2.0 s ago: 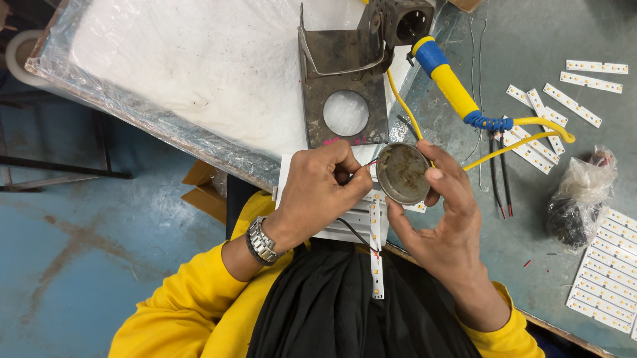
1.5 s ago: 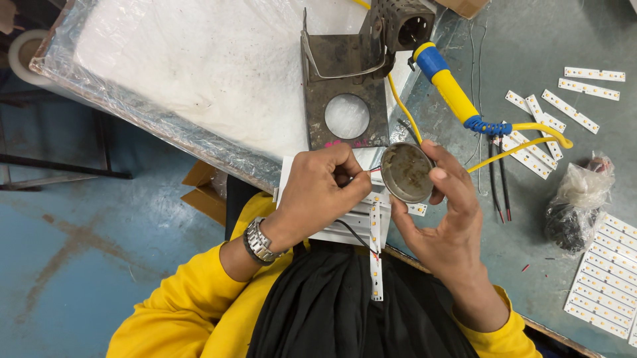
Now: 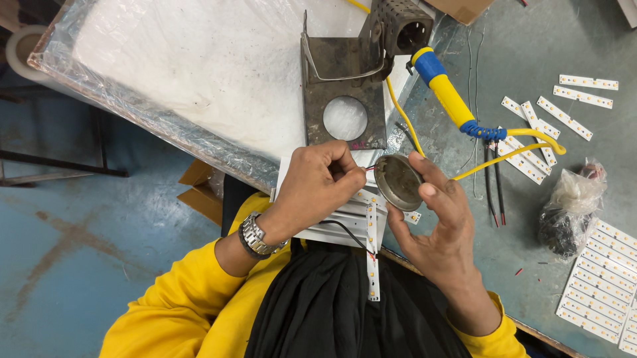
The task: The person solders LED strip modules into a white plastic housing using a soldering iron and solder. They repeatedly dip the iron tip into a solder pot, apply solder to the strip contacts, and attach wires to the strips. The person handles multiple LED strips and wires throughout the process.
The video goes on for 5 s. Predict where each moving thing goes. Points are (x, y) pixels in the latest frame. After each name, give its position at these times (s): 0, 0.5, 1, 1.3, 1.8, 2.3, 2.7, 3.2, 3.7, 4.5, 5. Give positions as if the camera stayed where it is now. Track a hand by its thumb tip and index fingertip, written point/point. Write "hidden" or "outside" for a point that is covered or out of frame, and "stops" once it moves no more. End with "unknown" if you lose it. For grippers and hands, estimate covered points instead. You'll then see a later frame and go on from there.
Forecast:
round metal flux tin: (398, 182) (397, 180) (407, 180) (407, 182) (420, 180) (419, 181) (427, 174) (363, 113) (368, 116) stops
white LED strip: (392, 210) (392, 210) (392, 210) (392, 210) (392, 210) (392, 210) (392, 210) (392, 210) (392, 210) (392, 197) (394, 182)
black wire with red tip: (360, 171) (360, 170) (371, 168) (371, 168) (373, 168) (370, 168) (371, 162) (342, 152) (352, 179) (349, 171) (357, 136)
left hand: (359, 174)/(348, 178) (361, 173)/(349, 178) (367, 169)/(361, 175) (366, 169)/(360, 175) (370, 171)/(360, 176) (369, 175)/(359, 178) (367, 167)/(359, 170) (338, 161)/(340, 159) (348, 183)/(347, 180) (366, 172)/(357, 161) (361, 144)/(359, 132)
right hand: (389, 203)/(424, 186) (390, 200)/(423, 182) (395, 202)/(435, 179) (397, 203)/(435, 180) (403, 203)/(454, 178) (401, 208)/(457, 179) (404, 201)/(465, 160) (357, 144)/(390, 81) (402, 225)/(407, 197) (400, 208)/(404, 195) (409, 187)/(414, 176)

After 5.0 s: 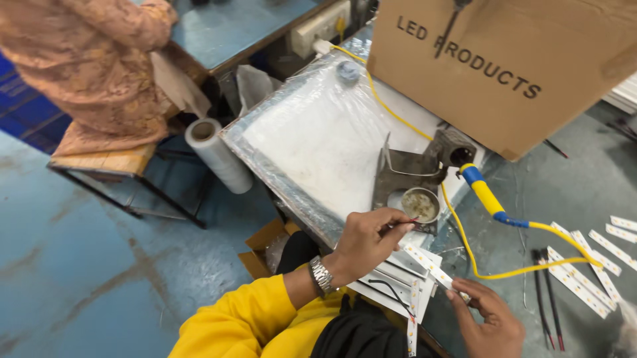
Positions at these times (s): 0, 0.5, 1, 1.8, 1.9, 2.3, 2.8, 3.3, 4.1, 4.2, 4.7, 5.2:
white LED strip: (434, 271) (443, 272) (453, 285) (446, 286) (448, 286) (440, 278) (443, 273) (441, 271) (441, 269) (440, 268) (432, 275) (434, 271)
black wire with red tip: (406, 223) (399, 247) (392, 275) (402, 269) (403, 272) (393, 285) (382, 251) stops
yellow and blue soldering iron: (482, 190) (482, 190) (482, 190) (482, 190) (482, 190) (482, 190) (482, 190) (482, 190) (482, 190) (482, 190) (482, 190) outside
left hand: (408, 229)/(409, 221) (413, 270)/(417, 264) (388, 277)/(386, 279) (400, 274)/(401, 269) (400, 277)/(401, 272) (392, 288)/(396, 280) stops
right hand: (452, 294)/(457, 283) (465, 304)/(472, 297) (454, 315)/(462, 306) (450, 318)/(459, 311) (448, 314)/(457, 308) (429, 302)/(438, 294) (431, 298)/(440, 289) (433, 298)/(440, 289) (458, 301)/(472, 287) (475, 288)/(497, 267) (459, 199)/(491, 196) outside

